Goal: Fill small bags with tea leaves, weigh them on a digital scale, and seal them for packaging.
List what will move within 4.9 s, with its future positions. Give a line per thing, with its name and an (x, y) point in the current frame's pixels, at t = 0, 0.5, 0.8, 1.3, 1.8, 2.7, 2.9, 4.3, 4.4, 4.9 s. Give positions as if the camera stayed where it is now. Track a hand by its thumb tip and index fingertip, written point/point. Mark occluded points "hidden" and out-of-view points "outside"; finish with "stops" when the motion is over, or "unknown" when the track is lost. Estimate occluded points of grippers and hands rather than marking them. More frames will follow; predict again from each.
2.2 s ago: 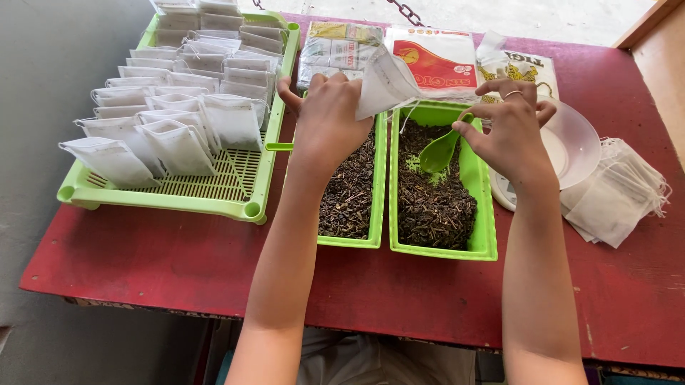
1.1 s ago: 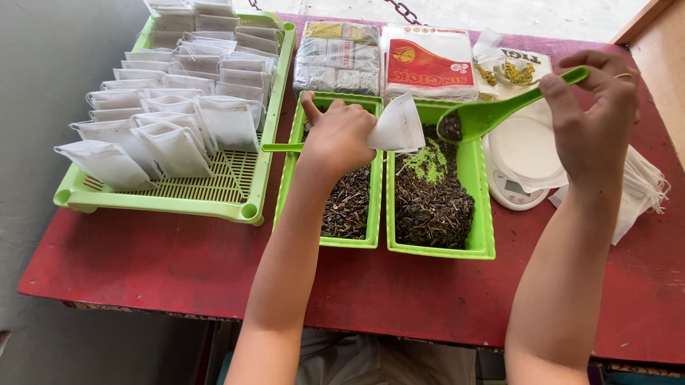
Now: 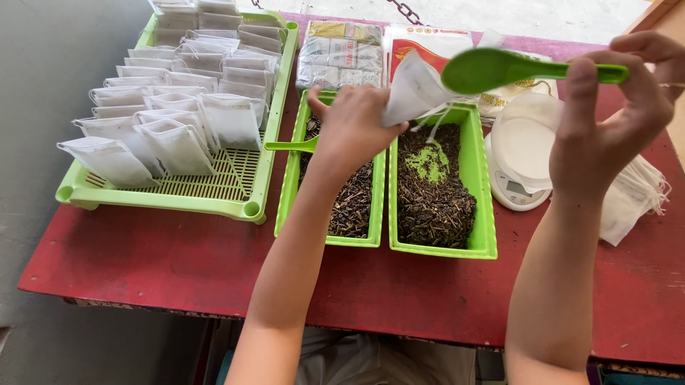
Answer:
white drawstring tea bag: (414, 91) (411, 87) (419, 92) (437, 101) (442, 105) (452, 113) (460, 120) (457, 86) (466, 101) (449, 122)
green plastic spoon: (524, 70) (439, 146) (445, 158) stops
left hand: (403, 131)/(398, 114) (397, 123)/(388, 103) (404, 126)/(398, 103) (429, 130)/(415, 124) (425, 123)/(423, 105) (442, 149)/(427, 100) (442, 161)/(428, 90) (433, 140)/(408, 141) (433, 144)/(409, 141) (443, 147)/(416, 148)
right hand: (586, 53)/(572, 72) (462, 122)/(469, 122) (472, 149)/(475, 151) (441, 145)/(440, 127) (478, 100)/(482, 96) (485, 95)/(491, 90) (493, 97)/(497, 91) (455, 114)/(450, 112) (455, 113)/(455, 86) (438, 129)/(444, 112)

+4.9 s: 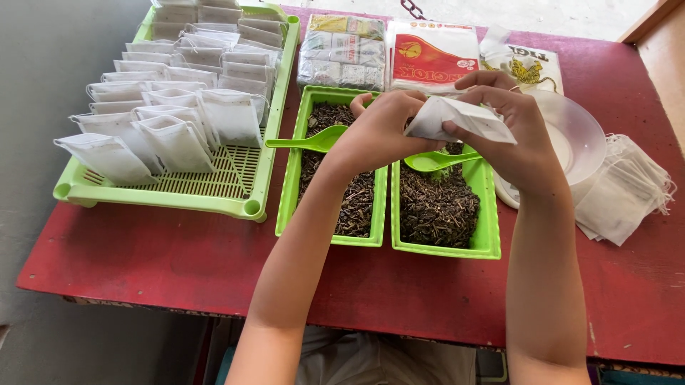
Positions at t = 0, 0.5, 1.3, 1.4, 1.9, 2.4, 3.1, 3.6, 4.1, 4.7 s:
white drawstring tea bag: (455, 119) (459, 114) (455, 103) (455, 112) (443, 120) (458, 121) (448, 126) (437, 118) (432, 116) (438, 126)
left hand: (448, 144)/(420, 145) (438, 149)/(420, 148) (441, 130)/(433, 128) (437, 121)/(440, 123) (428, 123)/(435, 109) (457, 127)/(436, 121) (459, 117)/(432, 83) (429, 99)/(425, 92) (423, 95)/(418, 90) (447, 115)/(428, 100)
right hand: (443, 126)/(449, 108) (450, 123)/(457, 92) (452, 111)/(462, 86) (452, 111)/(457, 93) (444, 134)/(450, 122) (455, 116)/(460, 101) (452, 110)/(465, 99) (498, 80)/(462, 89) (457, 117)/(450, 91) (451, 111)/(468, 107)

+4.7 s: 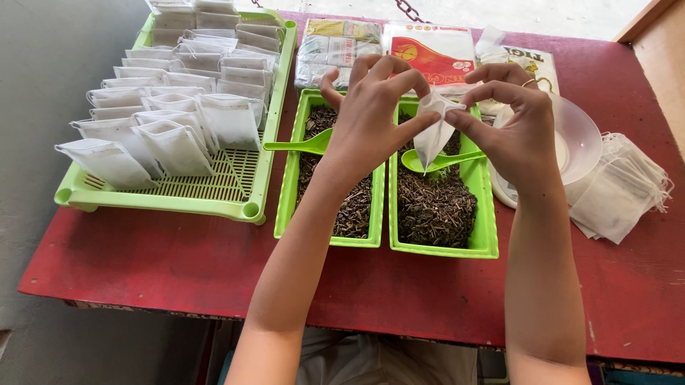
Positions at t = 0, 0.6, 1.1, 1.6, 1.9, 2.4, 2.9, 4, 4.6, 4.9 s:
white drawstring tea bag: (433, 128) (430, 135) (426, 136) (427, 137) (441, 131) (426, 113) (425, 116) (420, 116) (397, 126) (387, 138)
green plastic spoon: (446, 160) (446, 160) (446, 160) (446, 160) (446, 160) (446, 160) (446, 162) (435, 159) (465, 139) (491, 121)
left hand: (442, 117)/(423, 103) (433, 114)/(433, 111) (437, 121)/(418, 119) (442, 128)/(415, 112) (456, 176)/(451, 121) (409, 149)/(399, 130) (405, 149)/(396, 122) (400, 144)/(393, 116) (372, 152)/(365, 142) (357, 162)/(352, 155)
right hand: (446, 113)/(462, 109) (449, 116)/(453, 111) (450, 115)/(454, 107) (451, 114)/(456, 107) (466, 111)/(472, 102) (463, 135)/(468, 110) (467, 161)/(467, 162) (446, 147)/(453, 140) (481, 115)/(492, 111) (523, 94)/(528, 97)

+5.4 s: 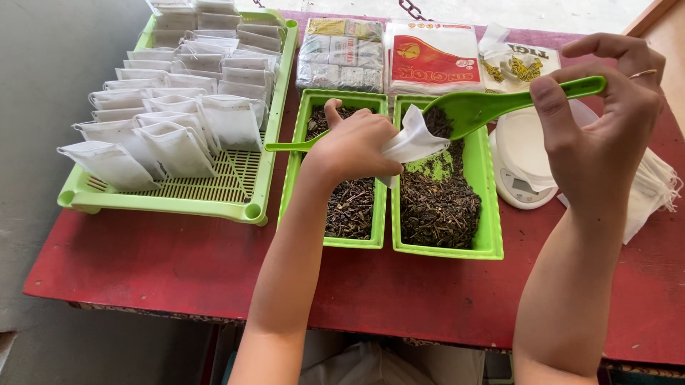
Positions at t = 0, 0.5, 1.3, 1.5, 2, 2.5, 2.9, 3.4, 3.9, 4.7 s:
white drawstring tea bag: (410, 141) (430, 123) (401, 98) (404, 101) (403, 120) (412, 145) (425, 139) (403, 117) (403, 119) (438, 106)
green plastic spoon: (507, 103) (517, 86) (454, 152) (448, 159) (481, 139) (509, 102) (511, 90) (475, 144) (441, 149) (447, 164)
left hand: (395, 167)/(376, 161) (426, 156)/(410, 152) (400, 128)/(382, 125) (393, 131)/(380, 115) (397, 150)/(375, 147) (406, 176)/(382, 170) (423, 169)/(393, 166) (401, 140)/(375, 146) (398, 146)/(372, 136) (442, 144)/(412, 125)
right hand: (538, 75)/(544, 84) (547, 88)/(554, 78) (453, 131)/(460, 132) (451, 142)/(454, 142) (489, 112)/(504, 111) (538, 74)/(548, 82) (543, 84)/(544, 83) (484, 116)/(511, 104) (457, 131)/(464, 136) (456, 117)/(472, 109)

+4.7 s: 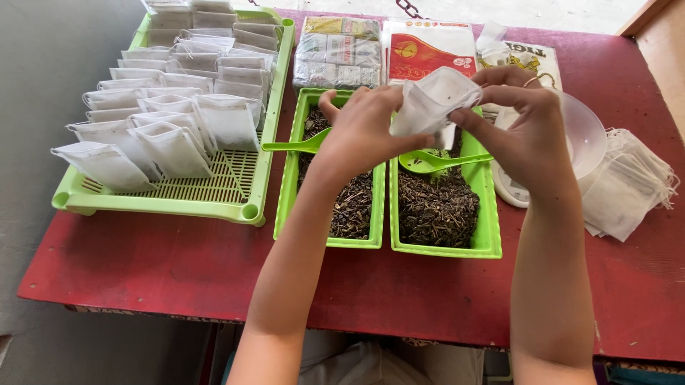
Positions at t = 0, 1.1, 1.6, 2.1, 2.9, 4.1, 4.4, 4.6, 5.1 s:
white drawstring tea bag: (433, 105) (457, 107) (453, 91) (466, 80) (458, 84) (458, 100) (466, 110) (460, 119) (453, 119)
left hand: (438, 142)/(408, 124) (440, 161)/(431, 111) (446, 145)/(427, 139) (435, 130)/(439, 132) (434, 138)/(429, 109) (429, 147)/(423, 137) (428, 147)/(429, 137) (429, 150)/(429, 141) (432, 119)/(434, 120)
right hand: (452, 115)/(468, 108) (493, 97)/(491, 90) (455, 135)/(451, 108) (454, 123)/(459, 106) (444, 128)/(445, 102) (447, 111)/(447, 102) (434, 127)/(447, 89) (432, 128)/(441, 109) (442, 123)/(448, 105)

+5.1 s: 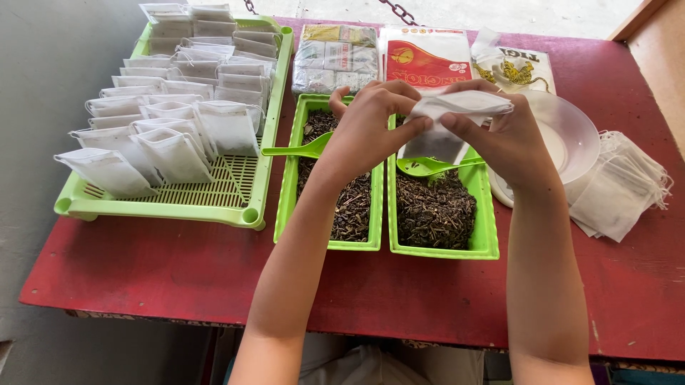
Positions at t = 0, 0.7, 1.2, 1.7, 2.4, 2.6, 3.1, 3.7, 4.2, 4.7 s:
white drawstring tea bag: (449, 122) (459, 97) (454, 99) (441, 109) (444, 98) (430, 108) (438, 111) (531, 98) (556, 112) (550, 109)
left hand: (428, 123)/(430, 123) (432, 103)/(436, 110) (431, 106)/(423, 112) (431, 116)/(425, 112) (432, 114)/(424, 115) (412, 116)/(408, 110) (409, 112)/(413, 110) (506, 80)/(502, 86) (531, 90)/(532, 101) (522, 97)/(525, 74)
right hand: (439, 126)/(444, 109) (456, 106)/(452, 91) (454, 106)/(449, 100) (444, 116)/(447, 102) (442, 112)/(444, 100) (432, 123)/(436, 111) (457, 105)/(465, 98) (559, 92)/(568, 88) (583, 113)/(591, 112) (589, 127)/(593, 112)

